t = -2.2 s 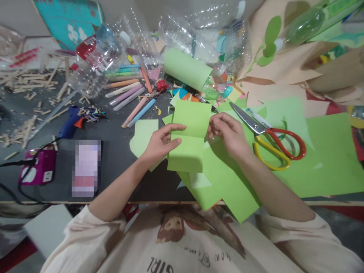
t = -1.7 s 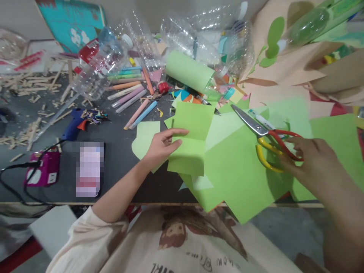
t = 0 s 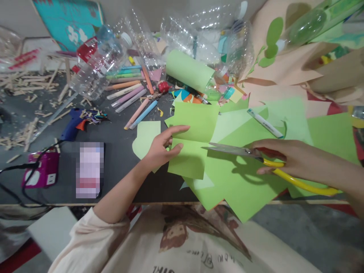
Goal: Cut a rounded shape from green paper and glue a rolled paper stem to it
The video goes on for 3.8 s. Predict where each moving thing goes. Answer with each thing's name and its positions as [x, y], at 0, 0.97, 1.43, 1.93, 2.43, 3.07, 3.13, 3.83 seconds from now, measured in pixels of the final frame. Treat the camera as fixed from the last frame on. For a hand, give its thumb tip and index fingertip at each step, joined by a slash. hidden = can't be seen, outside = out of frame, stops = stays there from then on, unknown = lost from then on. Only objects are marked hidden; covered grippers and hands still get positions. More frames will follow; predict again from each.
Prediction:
scissors with red and yellow handles: hidden [250, 154] [250, 154] [250, 154] [243, 155] [240, 156] [240, 156] [232, 157]
green paper for the stem: [192, 141] [193, 143] [193, 143] [193, 142] [195, 145] [196, 145] [196, 145] [197, 149]
left hand: [179, 144]/[188, 129] [185, 146]/[192, 132] [185, 146]/[192, 131] [182, 146]/[192, 128] [186, 150]/[197, 132] [186, 151]/[198, 131] [186, 151]/[198, 131] [188, 152]/[200, 134]

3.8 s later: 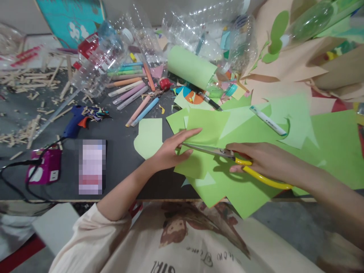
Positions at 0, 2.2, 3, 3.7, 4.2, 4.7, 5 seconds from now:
scissors with red and yellow handles: [233, 155] [243, 132] stops
green paper for the stem: [198, 147] [182, 143] [182, 143] [182, 143] [186, 141] stops

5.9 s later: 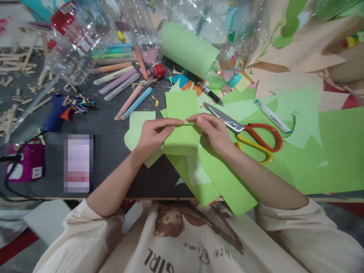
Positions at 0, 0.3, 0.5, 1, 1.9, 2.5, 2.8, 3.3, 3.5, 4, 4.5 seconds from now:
left hand: [174, 126]/[183, 124] [175, 126]/[184, 124] [178, 127]/[186, 123] [185, 131]/[187, 128] [183, 128]/[182, 128] [178, 125]/[182, 124] [180, 126]/[180, 125] [181, 128]/[181, 129] [182, 127]/[182, 127] stops
right hand: [193, 119]/[185, 124] [192, 122]/[187, 124] [193, 120]/[188, 125] [187, 126]/[186, 127] [186, 128]/[185, 128] [187, 128]/[185, 126] [188, 125]/[184, 125] [186, 128]/[183, 130] stops

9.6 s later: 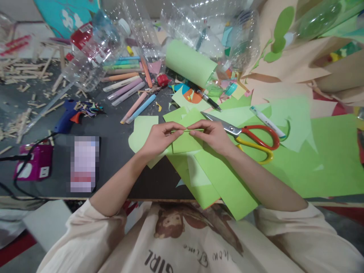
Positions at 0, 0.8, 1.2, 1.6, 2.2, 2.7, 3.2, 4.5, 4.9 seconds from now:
left hand: [185, 131]/[185, 131] [185, 131]/[185, 136] [185, 131]/[183, 134] [184, 129]/[185, 132] [183, 130]/[185, 131] [185, 129]/[184, 130] [183, 129]/[184, 129] [182, 129]/[185, 120] [184, 130]/[186, 130]

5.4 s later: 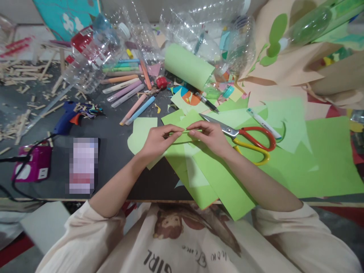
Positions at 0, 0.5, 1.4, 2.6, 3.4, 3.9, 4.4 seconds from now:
left hand: [183, 133]/[185, 134] [184, 133]/[186, 133] [184, 131]/[185, 131] [186, 132]/[183, 132] [183, 131]/[182, 130] [182, 130]/[178, 127] [187, 132]/[176, 134]
right hand: [186, 133]/[186, 132] [186, 133]/[186, 133] [185, 134]/[188, 133] [186, 133]/[187, 132] [187, 133]/[189, 131] [187, 133]/[187, 132] [182, 141]/[186, 131]

